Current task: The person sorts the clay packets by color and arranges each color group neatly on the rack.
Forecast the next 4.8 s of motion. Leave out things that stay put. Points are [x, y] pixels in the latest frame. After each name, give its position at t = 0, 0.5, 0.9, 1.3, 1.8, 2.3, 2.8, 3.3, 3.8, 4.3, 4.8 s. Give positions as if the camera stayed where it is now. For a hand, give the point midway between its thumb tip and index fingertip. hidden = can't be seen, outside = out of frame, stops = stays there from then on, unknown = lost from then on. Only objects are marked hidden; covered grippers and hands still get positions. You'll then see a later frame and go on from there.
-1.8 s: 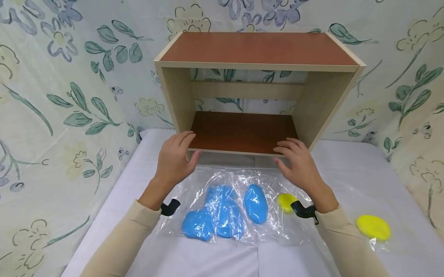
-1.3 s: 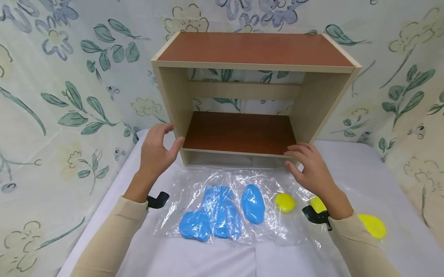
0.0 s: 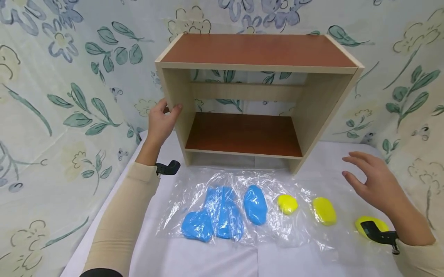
large yellow clay packet: [372, 228] [372, 228] [372, 228] [372, 228] [375, 227] [370, 221] [367, 220] [372, 212] [373, 195] [375, 178] [378, 149]
right hand: [351, 168] [364, 180] [381, 200] [377, 221] [376, 232] [371, 226] [367, 221] [373, 213] [371, 194] [374, 176] [378, 147]

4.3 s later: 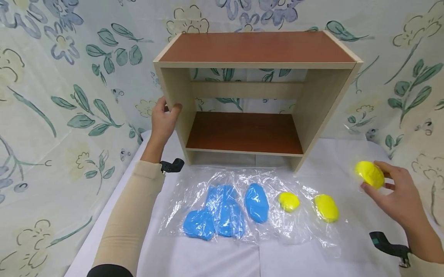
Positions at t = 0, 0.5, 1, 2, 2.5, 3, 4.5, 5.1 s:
large yellow clay packet: [370, 174] [371, 143] [362, 112] [326, 64] [297, 63] [257, 63] [206, 56] [186, 57]
right hand: [375, 172] [378, 143] [368, 112] [334, 56] [300, 60] [260, 62] [217, 64] [196, 65]

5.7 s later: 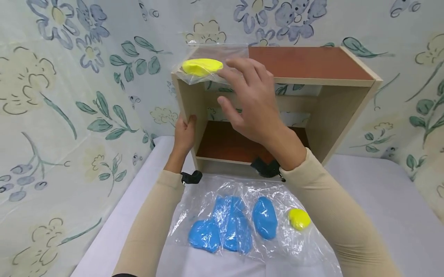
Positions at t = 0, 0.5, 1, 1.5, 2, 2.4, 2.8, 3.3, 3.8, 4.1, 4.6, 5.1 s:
medium yellow clay packet: [336, 227] [336, 227] [336, 227] [339, 224] [340, 227] [348, 233] [343, 230] [349, 229] [349, 230] [347, 230] [349, 229] [353, 224]
right hand: [224, 84] [297, 165] [320, 218] [341, 234] [340, 233] [346, 237] [340, 231] [347, 229] [349, 228] [349, 229] [349, 229] [354, 223]

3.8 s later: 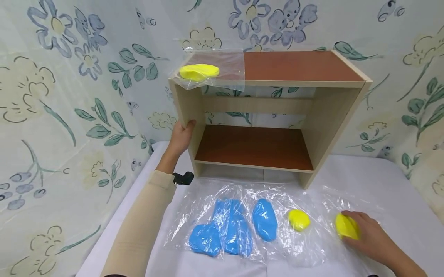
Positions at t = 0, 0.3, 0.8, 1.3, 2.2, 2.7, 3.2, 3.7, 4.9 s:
medium yellow clay packet: [347, 227] [345, 228] [346, 227] [350, 222] [359, 205] [365, 194] [368, 184] [374, 171] [392, 132]
right hand: [347, 228] [348, 229] [348, 228] [353, 222] [363, 208] [371, 196] [376, 185] [382, 172] [400, 129]

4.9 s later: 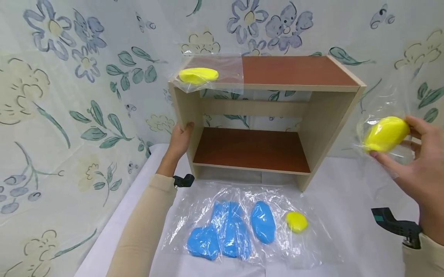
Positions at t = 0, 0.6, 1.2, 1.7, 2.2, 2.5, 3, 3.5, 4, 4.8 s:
medium yellow clay packet: [386, 135] [396, 113] [376, 77] [331, 62] [298, 48] [285, 53] [265, 51] [256, 64] stops
right hand: [394, 132] [404, 110] [384, 72] [337, 59] [305, 45] [292, 46] [269, 44] [264, 41] [243, 68] [280, 212]

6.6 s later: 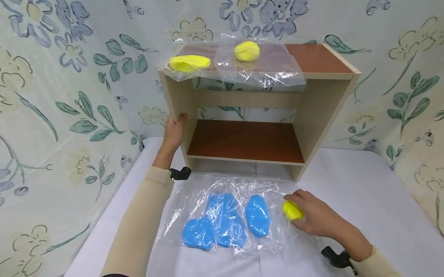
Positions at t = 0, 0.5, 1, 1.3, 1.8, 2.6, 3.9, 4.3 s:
small yellow clay packet: [293, 210] [307, 208] [325, 205] [336, 204] [336, 204] [375, 180] [422, 111] [417, 73]
right hand: [292, 213] [304, 213] [322, 209] [333, 209] [333, 208] [377, 177] [427, 104] [421, 63]

